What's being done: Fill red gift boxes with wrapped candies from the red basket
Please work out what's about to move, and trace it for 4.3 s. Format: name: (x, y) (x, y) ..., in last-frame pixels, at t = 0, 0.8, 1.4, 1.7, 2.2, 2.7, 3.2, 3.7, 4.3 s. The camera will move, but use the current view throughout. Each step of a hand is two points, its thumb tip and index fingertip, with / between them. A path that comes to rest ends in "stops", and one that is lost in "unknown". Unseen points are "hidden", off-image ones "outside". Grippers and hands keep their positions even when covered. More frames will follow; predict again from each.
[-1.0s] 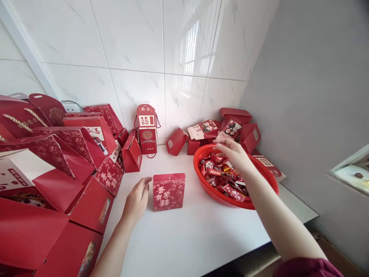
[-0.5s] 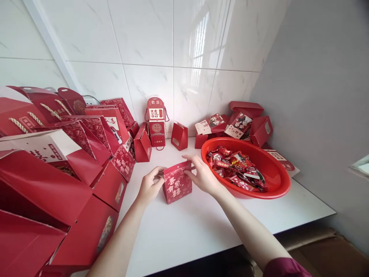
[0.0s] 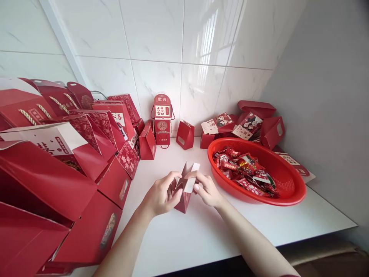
left hand: (179, 189)/(181, 181) (174, 176)/(176, 186) (175, 175)/(178, 177) (177, 175)/(177, 177) (167, 172)/(170, 185) (170, 175)/(172, 187) (174, 190)/(174, 200) (166, 174)/(169, 185) (167, 176)/(172, 187)
right hand: (196, 185)/(187, 180) (197, 181)/(187, 173) (191, 174)/(190, 179) (183, 174)/(183, 176) (193, 187)/(178, 171) (260, 161)/(258, 164) (257, 161)/(254, 153) (248, 164)/(240, 162) (227, 156)/(224, 156)

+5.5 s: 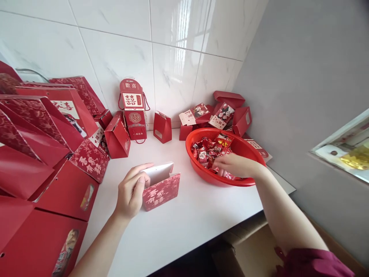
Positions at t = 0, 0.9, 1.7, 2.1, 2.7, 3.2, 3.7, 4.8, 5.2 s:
red floral gift box: (160, 187) (161, 187) (162, 186) (161, 186) (164, 184) (157, 182) (160, 188) (153, 181) (154, 180)
red and white wrapped candy: hidden hidden hidden (208, 165) (209, 152) (159, 181) hidden hidden hidden
left hand: (142, 178)/(147, 191) (143, 177)/(147, 189) (143, 177)/(147, 190) (143, 178)/(148, 190) (149, 194)/(152, 201) (143, 190)/(149, 195) (146, 198)/(150, 206) (136, 174)/(141, 184) (137, 174)/(141, 184)
right hand: (214, 165)/(215, 174) (217, 148)/(208, 137) (210, 164)/(202, 159) (212, 173)/(206, 172) (211, 153)/(211, 150) (172, 178)/(159, 177) (180, 184)/(166, 184) unknown

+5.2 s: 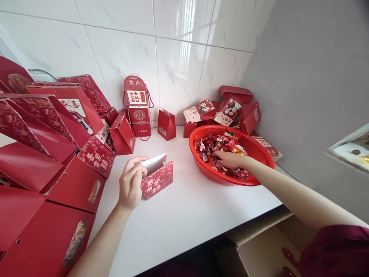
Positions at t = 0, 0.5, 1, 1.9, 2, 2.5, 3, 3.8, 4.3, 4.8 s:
red floral gift box: (156, 177) (156, 177) (156, 178) (164, 179) (163, 178) (164, 179) (164, 183) (165, 181) stops
left hand: (139, 171)/(144, 180) (140, 170)/(144, 181) (139, 171)/(144, 181) (148, 183)/(153, 191) (148, 183)/(152, 191) (148, 184)/(153, 193) (149, 188)/(155, 197) (150, 185)/(157, 193) stops
right hand: (218, 163)/(211, 159) (220, 168)/(213, 164) (213, 155)/(215, 156) (227, 144)/(217, 141) (227, 143)/(218, 139) (223, 144)/(218, 141) (221, 147)/(218, 145) unknown

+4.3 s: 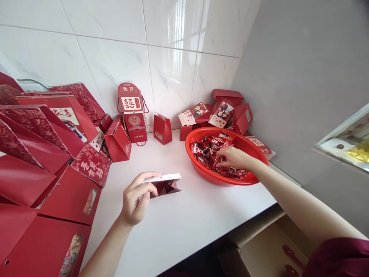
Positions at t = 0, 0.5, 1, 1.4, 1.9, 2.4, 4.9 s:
red floral gift box: (164, 185) (164, 185) (164, 184) (165, 184) (164, 182) (167, 182) (151, 200)
red and white wrapped candy: hidden (222, 162) (218, 148) hidden hidden hidden hidden
left hand: (149, 191)/(155, 198) (149, 191)/(155, 198) (148, 190)/(155, 198) (149, 190)/(155, 197) (148, 189)/(155, 195) (153, 191)/(165, 182) (136, 198)/(151, 190)
right hand: (218, 165)/(219, 161) (221, 165)/(220, 160) (218, 150)/(217, 144) (225, 169)/(224, 172) (224, 172)/(218, 160) (216, 159)/(216, 160) unknown

